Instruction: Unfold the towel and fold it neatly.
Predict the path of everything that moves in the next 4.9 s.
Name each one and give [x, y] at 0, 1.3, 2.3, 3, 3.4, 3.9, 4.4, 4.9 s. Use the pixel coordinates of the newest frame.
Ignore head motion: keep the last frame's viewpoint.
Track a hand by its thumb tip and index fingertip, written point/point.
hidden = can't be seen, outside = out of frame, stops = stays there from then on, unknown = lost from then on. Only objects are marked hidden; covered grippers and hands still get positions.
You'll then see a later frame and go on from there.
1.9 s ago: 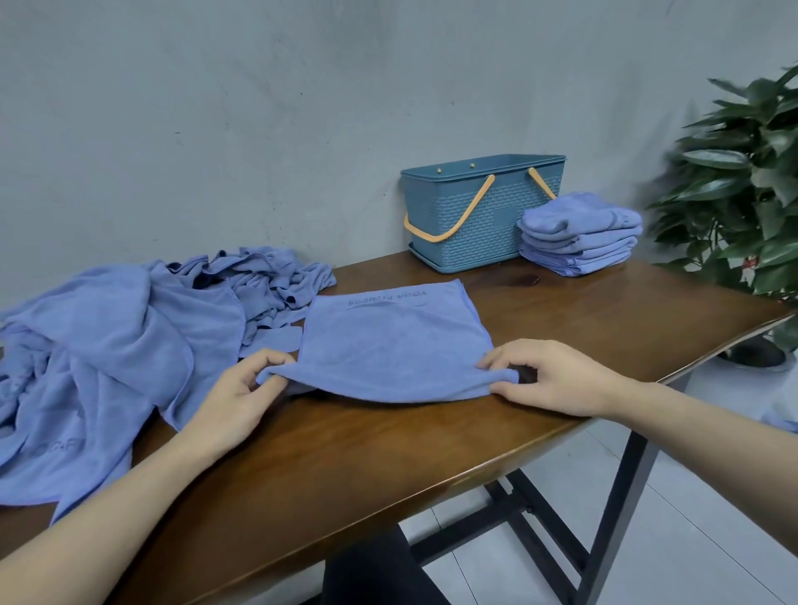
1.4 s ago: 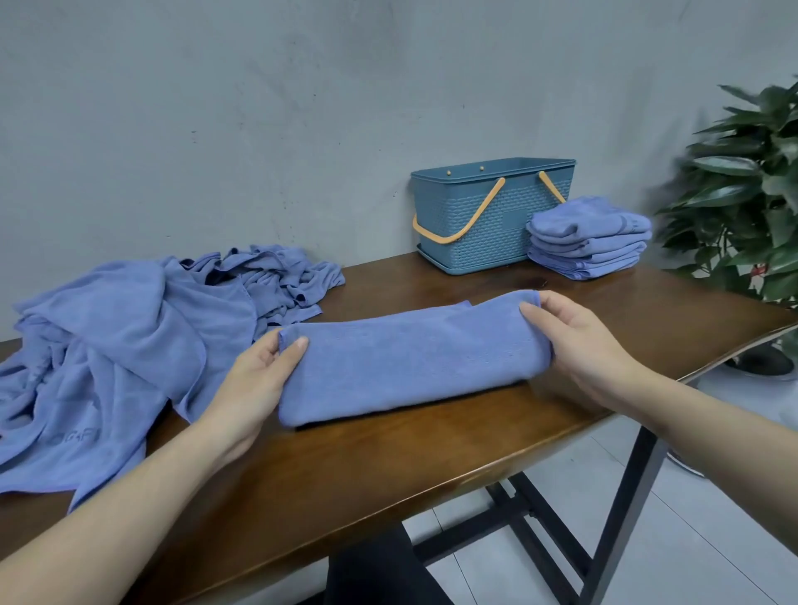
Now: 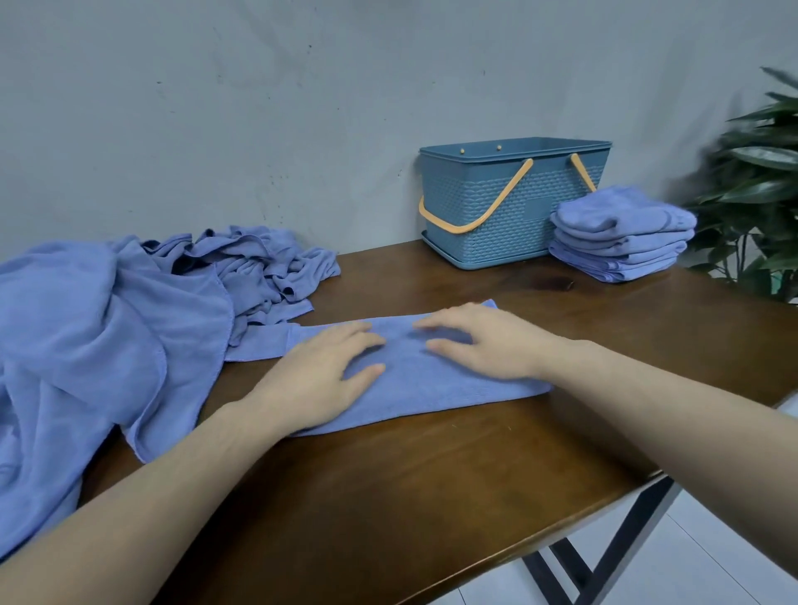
blue towel: [409, 369] [405, 369] [327, 378] [351, 361] [437, 327] [554, 251] [648, 168] [662, 181]
left hand: [379, 362]/[382, 337] [337, 355]/[350, 364] [297, 363]/[291, 327] [333, 351]/[342, 297] [396, 315]/[440, 278] [479, 274]/[456, 238] [568, 189]/[576, 164] [602, 199]/[587, 202]
right hand: [432, 343]/[414, 327] [479, 322]/[493, 320] [360, 341]/[356, 339] [383, 345]/[393, 306] [444, 313]/[434, 292] [554, 226]/[551, 230] [634, 172]/[636, 144] [638, 195]/[636, 186]

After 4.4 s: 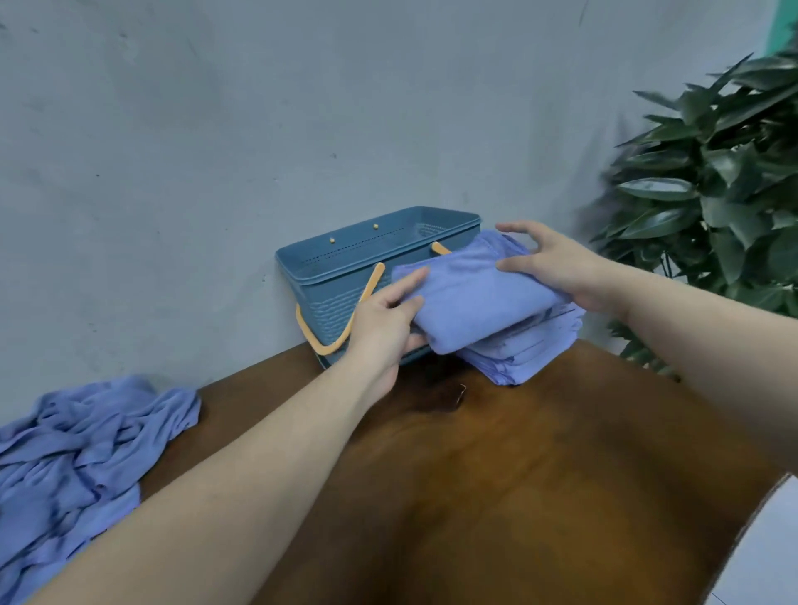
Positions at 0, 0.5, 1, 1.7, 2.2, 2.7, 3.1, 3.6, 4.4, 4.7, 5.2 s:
blue towel: [480, 293] [508, 287] [492, 287] [483, 289] stops
blue towel: outside outside outside outside outside outside [28, 565] [81, 565] [141, 589] [197, 587] outside
left hand: [421, 300]/[424, 268] [474, 289]/[465, 288] [414, 328]/[410, 326] [112, 557]/[120, 530] outside [31, 563]/outside outside outside outside outside [139, 597]/[135, 598]
right hand: [495, 262]/[493, 228] [520, 269]/[519, 255] [506, 286]/[489, 275] [192, 513]/[178, 497] [110, 545]/[90, 537] outside/[38, 516] [173, 449]/[172, 448] [202, 448]/[198, 421] [139, 550]/[171, 549] [215, 545]/[215, 533] outside/[119, 533]

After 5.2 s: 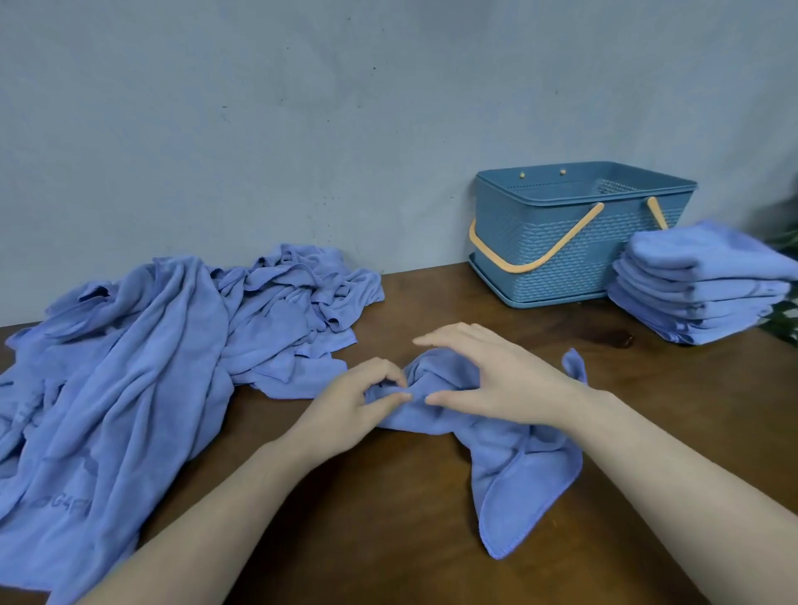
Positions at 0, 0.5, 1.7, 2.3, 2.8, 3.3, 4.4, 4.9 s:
blue towel: [493, 430] [479, 414] [477, 413] [476, 388] [470, 394] [452, 386] [459, 387] [464, 386]
left hand: [408, 394]/[407, 394] [411, 397]/[389, 350] [387, 364]/[377, 377] [363, 391]/[374, 381] [340, 328]/[359, 335] [290, 314]/[303, 315] [399, 300]/[395, 292] [446, 390]/[435, 406]
right hand: [429, 396]/[412, 346] [425, 354]/[437, 348] [426, 350]/[437, 339] [474, 312]/[503, 297] [512, 338]/[521, 344] [504, 298]/[502, 268] [472, 298]/[457, 287] [525, 413]/[488, 392]

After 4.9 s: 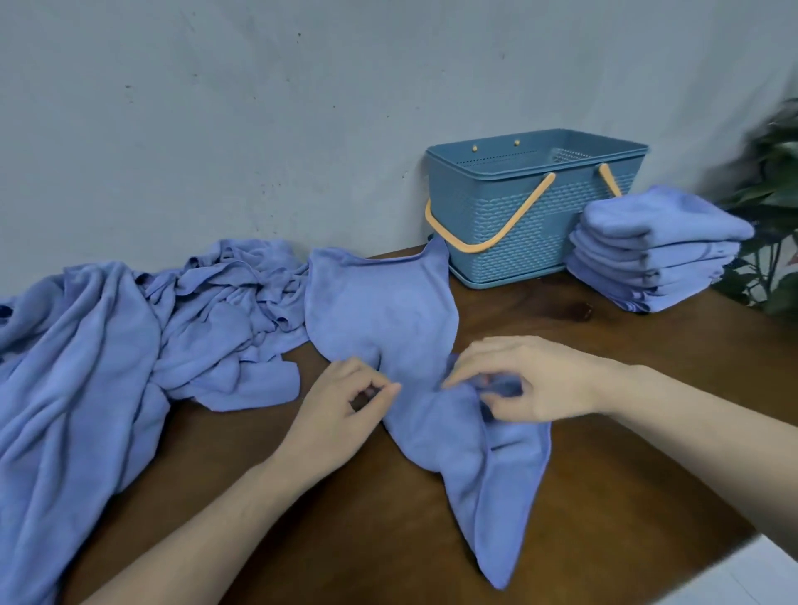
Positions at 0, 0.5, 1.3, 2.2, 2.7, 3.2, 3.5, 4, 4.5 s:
blue towel: [418, 380] [410, 371] [407, 347] [427, 395] [423, 375] [417, 393] [433, 469] [437, 440] [432, 421]
left hand: [397, 387]/[390, 404] [426, 445]/[415, 434] [424, 368]/[410, 372] [350, 392]/[353, 382] [333, 314]/[325, 328] [342, 376]/[352, 362] [341, 421]/[351, 420] [347, 352]/[334, 336] [312, 320]/[316, 327]
right hand: [483, 403]/[443, 384] [447, 431]/[449, 408] [478, 301]/[493, 315] [523, 361]/[499, 372] [491, 281]/[485, 288] [478, 368]/[462, 351] [510, 408]/[484, 405] [502, 298]/[491, 311] [488, 294]/[506, 311]

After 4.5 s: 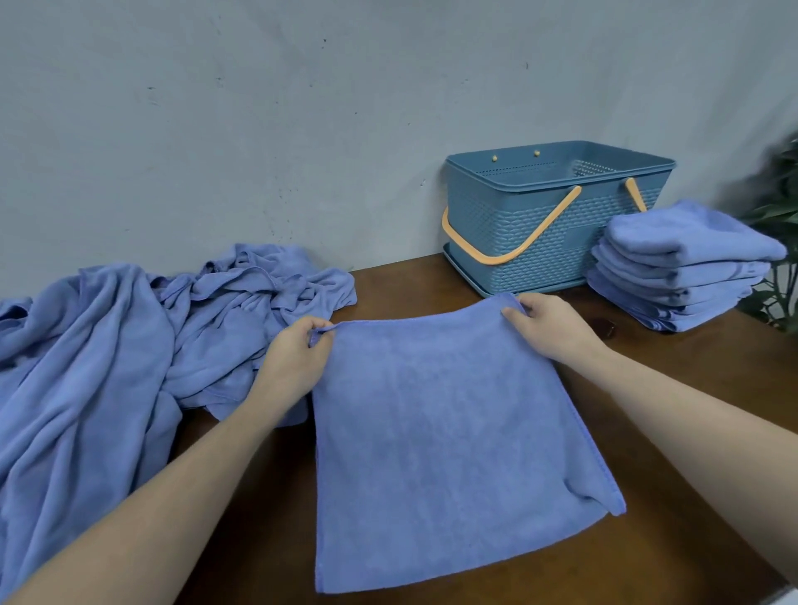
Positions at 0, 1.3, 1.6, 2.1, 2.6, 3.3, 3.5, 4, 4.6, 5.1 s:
blue towel: [449, 437] [448, 442] [453, 447] [445, 442] [436, 426] [439, 425] [442, 429] [448, 441] [448, 441] [456, 444]
left hand: [329, 330]/[333, 337] [436, 489]/[441, 461] [385, 397]/[387, 381] [331, 349]/[332, 353] [324, 339]/[318, 332] [319, 359]/[330, 340] [380, 413]/[381, 389] [376, 550]/[386, 519] [335, 496]/[349, 495] [309, 440]/[337, 467]
right hand: [508, 308]/[526, 326] [621, 470]/[640, 499] [576, 405]/[595, 419] [510, 331]/[517, 336] [492, 311]/[496, 311] [504, 353]/[514, 340] [524, 392]/[522, 368] [576, 510]/[554, 470] [619, 457]/[614, 468] [590, 405]/[563, 406]

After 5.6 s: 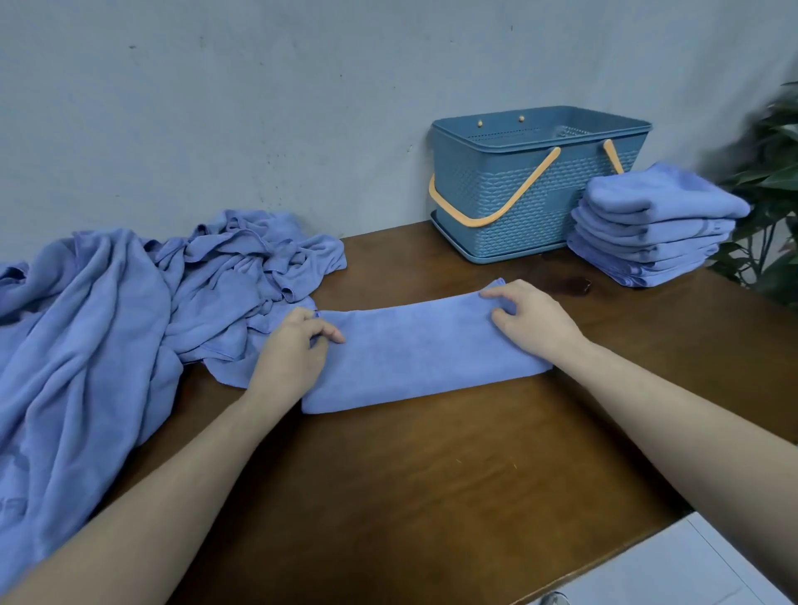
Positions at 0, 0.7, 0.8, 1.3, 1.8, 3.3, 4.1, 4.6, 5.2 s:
blue towel: [424, 352] [415, 354] [415, 353] [381, 356] [341, 356] [387, 363] [661, 340] [753, 317] [787, 296]
left hand: [316, 337]/[339, 343] [328, 374]/[337, 365] [328, 381]/[339, 373] [322, 352]/[329, 338] [299, 322]/[334, 336] [351, 370]/[376, 307] [593, 314]/[604, 291] [729, 335]/[736, 325] [654, 327]/[651, 314]
right hand: [496, 309]/[479, 293] [511, 322]/[524, 334] [503, 336]/[523, 349] [428, 322]/[433, 317] [317, 364]/[324, 353] [420, 328]/[428, 290] [667, 298]/[654, 288] [734, 291]/[736, 268] [699, 309]/[683, 306]

